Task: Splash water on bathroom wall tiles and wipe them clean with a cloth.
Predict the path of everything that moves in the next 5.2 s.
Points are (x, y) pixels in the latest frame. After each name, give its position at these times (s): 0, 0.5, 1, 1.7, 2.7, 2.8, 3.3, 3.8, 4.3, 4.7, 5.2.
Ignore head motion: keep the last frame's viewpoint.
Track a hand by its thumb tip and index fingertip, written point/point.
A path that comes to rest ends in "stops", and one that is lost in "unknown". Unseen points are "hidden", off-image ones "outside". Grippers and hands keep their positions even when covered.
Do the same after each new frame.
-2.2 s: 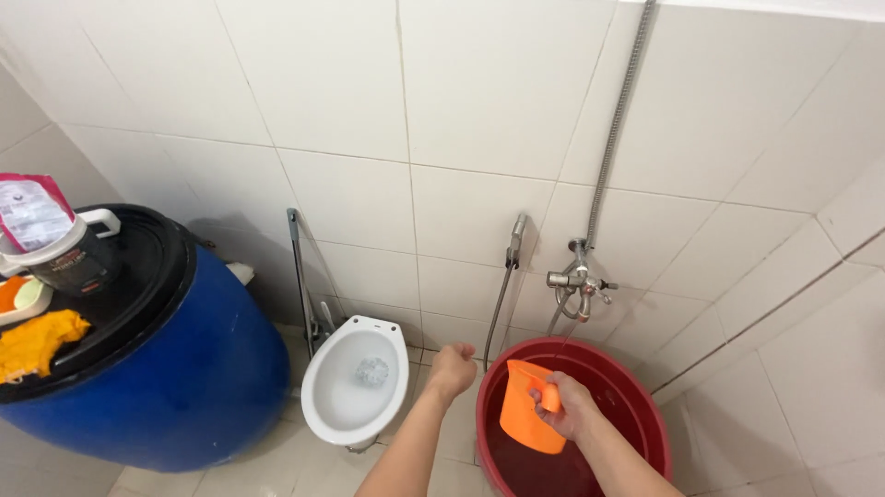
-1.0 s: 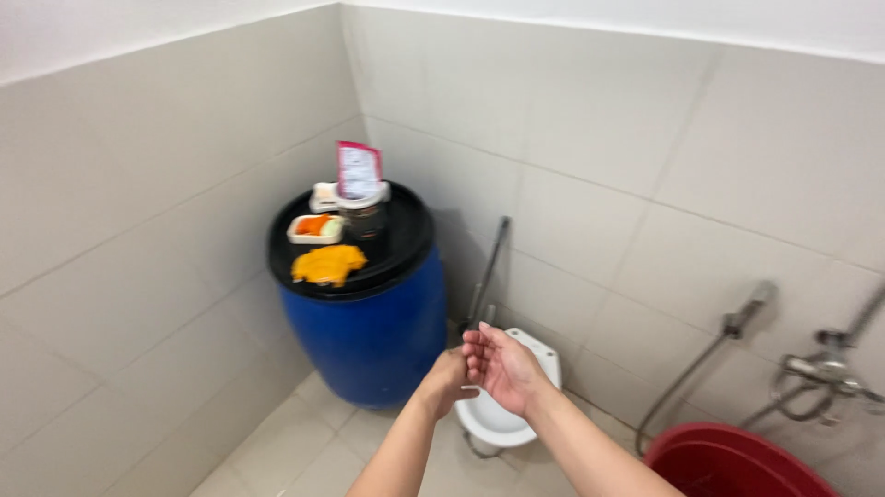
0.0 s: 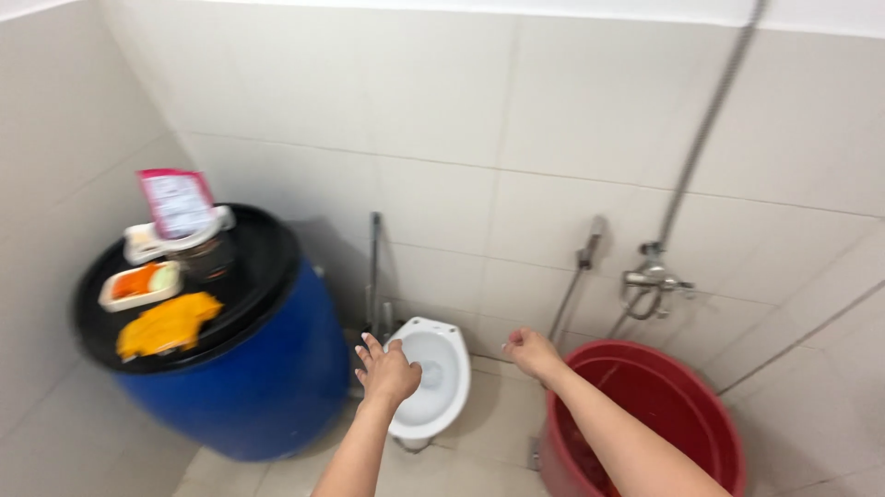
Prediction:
orange and black cloth: (167, 324) (167, 324) (167, 324) (167, 324) (167, 324) (167, 324) (168, 365) outside outside outside outside
chrome faucet lever: (662, 295) (662, 295) (621, 235) (675, 291) stops
left hand: (414, 367)/(395, 342) (490, 317)/(472, 299) (497, 309)/(478, 293) (441, 334)/(422, 317) (203, 444)/(164, 436) (183, 440)/(143, 435) (124, 421)/(73, 436) (32, 465)/(11, 456) (126, 451)/(142, 442) (310, 448)/(334, 419) outside
right hand: (504, 345)/(512, 337) (604, 286)/(624, 270) (583, 280)/(600, 269) (491, 307)/(492, 293) (251, 384)/(240, 355) (244, 379)/(229, 350) (190, 344)/(204, 346) (99, 440)/(90, 489) (168, 417)/(168, 411) outside outside

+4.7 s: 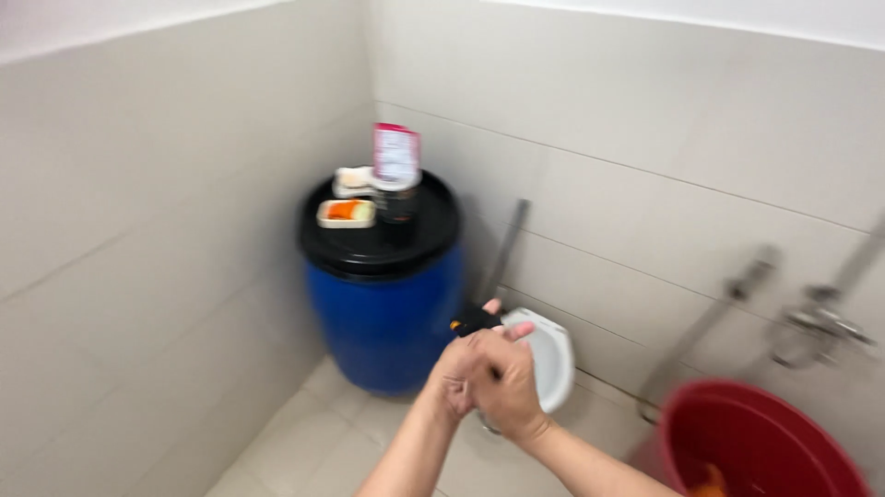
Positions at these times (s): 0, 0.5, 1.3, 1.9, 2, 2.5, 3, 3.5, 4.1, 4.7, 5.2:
orange and black cloth: (474, 323) (785, 440) (716, 417) (638, 322) (637, 294) (745, 183) (556, 173) (670, 100) (623, 103) (816, 103) (695, 222)
left hand: (491, 321)/(506, 310) (753, 454)/(726, 469) (721, 411)/(672, 432) (644, 267)/(632, 280) (624, 239)/(609, 245) (595, 186)/(575, 178) (543, 185)/(519, 180) (550, 160)/(527, 153) (558, 155)/(536, 138) (601, 156)/(574, 136) (610, 193)/(585, 174)
right hand: (470, 340)/(475, 357) (590, 478)/(593, 467) (574, 454)/(584, 459) (612, 319)/(611, 320) (616, 300)/(616, 300) (753, 175)/(751, 189) (543, 214)/(530, 191) (623, 137)/(657, 106) (586, 150)/(591, 118) (748, 139)/(803, 109) (693, 230)/(717, 241)

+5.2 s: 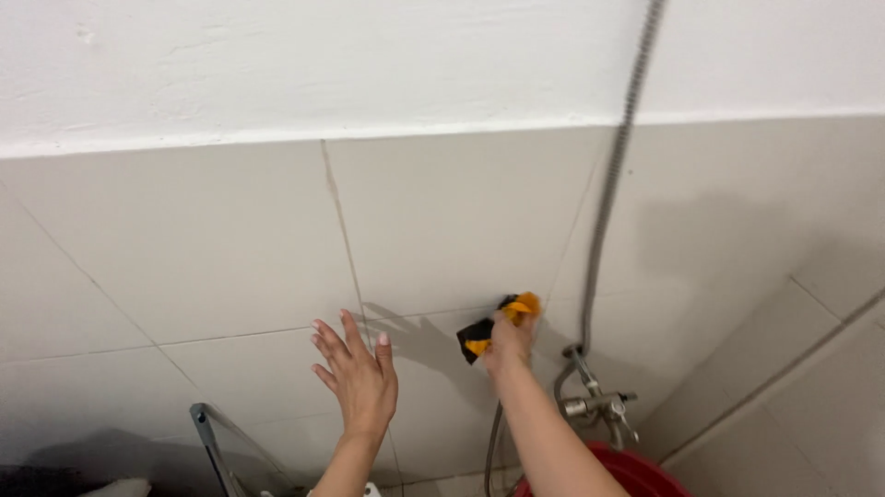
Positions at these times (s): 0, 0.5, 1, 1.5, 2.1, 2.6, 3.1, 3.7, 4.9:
orange and black cloth: (498, 326) (586, 393) (551, 404) (505, 418) (532, 398) (585, 355) (521, 237) (585, 309) (490, 352)
left hand: (383, 335)/(340, 314) (431, 405)/(397, 374) (455, 417)/(422, 392) (455, 437)/(425, 418) (512, 424)/(485, 402) (495, 418)/(470, 398) (487, 372)/(452, 337) (483, 372)/(445, 341) (487, 354)/(484, 363)
right hand: (499, 313)/(526, 306) (600, 424)/(586, 392) (556, 428)/(551, 399) (519, 424)/(506, 418) (519, 396)/(536, 381) (599, 335)/(608, 329) (488, 249)/(504, 212) (609, 271)/(630, 283) (493, 348)/(486, 350)

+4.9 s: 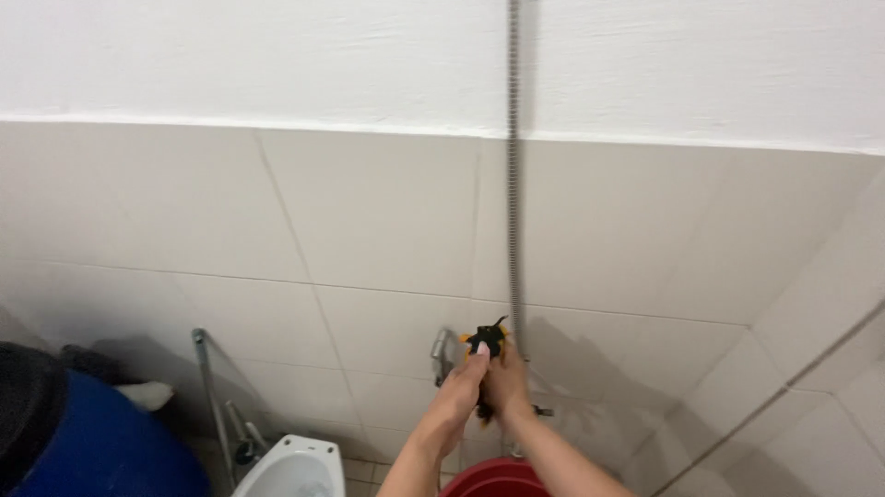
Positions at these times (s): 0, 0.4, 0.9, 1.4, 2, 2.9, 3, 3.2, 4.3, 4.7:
orange and black cloth: (487, 348) (431, 265) (350, 315) (321, 265) (240, 242) (160, 204) (112, 203) (133, 238) (43, 398) outside
left hand: (474, 346)/(480, 357) (343, 378)/(342, 392) (302, 390)/(297, 402) (296, 369)/(291, 380) (227, 338)/(221, 350) (148, 297)/(136, 305) (138, 310)/(126, 318) (133, 320)/(121, 329) (12, 390)/(6, 387) outside
right hand: (493, 346)/(488, 347) (434, 285)/(401, 267) (353, 337)/(325, 315) (331, 287)/(300, 264) (252, 259)/(214, 247) (164, 224)/(131, 195) (122, 223)/(83, 195) (136, 253)/(102, 229) (36, 345)/outside outside

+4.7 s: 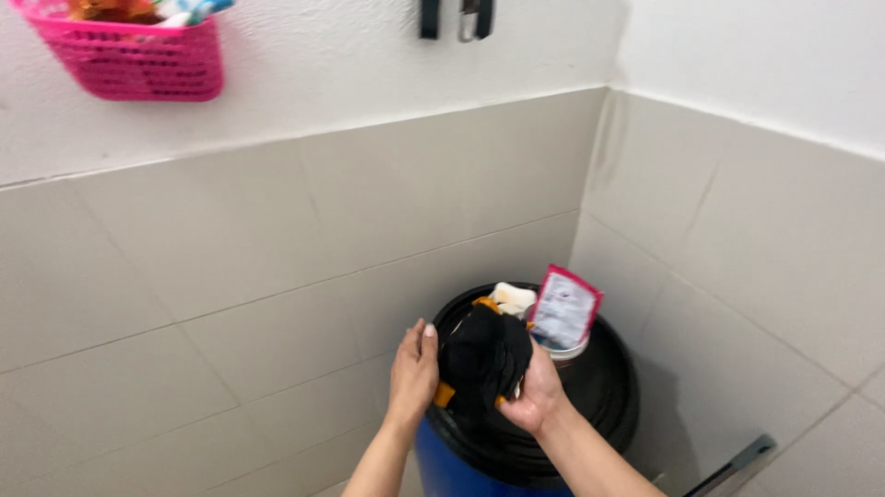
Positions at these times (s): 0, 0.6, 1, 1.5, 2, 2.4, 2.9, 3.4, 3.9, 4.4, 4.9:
orange and black cloth: (484, 356) (440, 266) (385, 171) (463, 210) (301, 279) (241, 293) (253, 286) (10, 297) (44, 240) (296, 339) (213, 361)
left hand: (430, 327)/(421, 318) (313, 307)/(298, 298) (316, 260)/(299, 252) (288, 278)/(263, 281) (190, 348)/(158, 349) (133, 378)/(97, 380) (131, 387)/(92, 390) outside outside (100, 381)/(76, 375) (142, 405)/(118, 403)
right hand: (507, 319)/(480, 320) (452, 239)/(438, 246) (373, 176)/(392, 161) (448, 212)/(468, 195) (292, 310)/(277, 290) (246, 322)/(231, 306) (253, 318)/(232, 301) (24, 326)/outside (42, 281)/(4, 260) (307, 360)/(304, 360) (229, 386)/(224, 376)

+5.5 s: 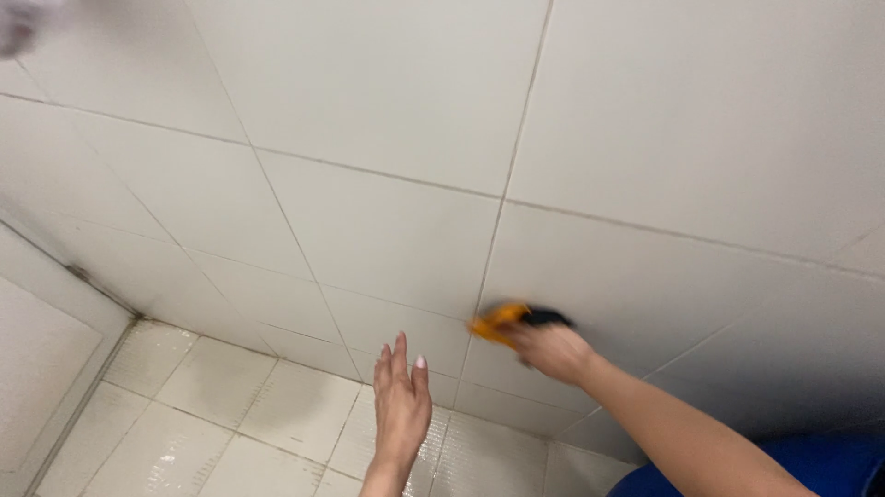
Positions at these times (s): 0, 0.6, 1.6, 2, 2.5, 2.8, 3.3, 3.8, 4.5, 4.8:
orange and black cloth: (519, 324) (519, 314) (443, 352) (407, 336) (410, 317) (479, 340) (501, 361) (552, 367) (643, 367) (660, 397)
left hand: (420, 359)/(397, 336) (420, 352)/(402, 326) (365, 379)/(347, 353) (353, 386)/(336, 362) (393, 387)/(378, 361) (420, 382)/(407, 355) (442, 382)/(430, 356) (480, 381)/(469, 350) (527, 401)/(520, 367) (535, 398)/(529, 363)
right hand: (531, 357)/(524, 353) (531, 340)/(512, 322) (446, 366)/(438, 356) (408, 355)/(404, 346) (409, 339)/(401, 322) (476, 362)/(473, 350) (500, 388)/(495, 374) (546, 389)/(549, 384) (613, 359)/(635, 352) (662, 380)/(683, 380)

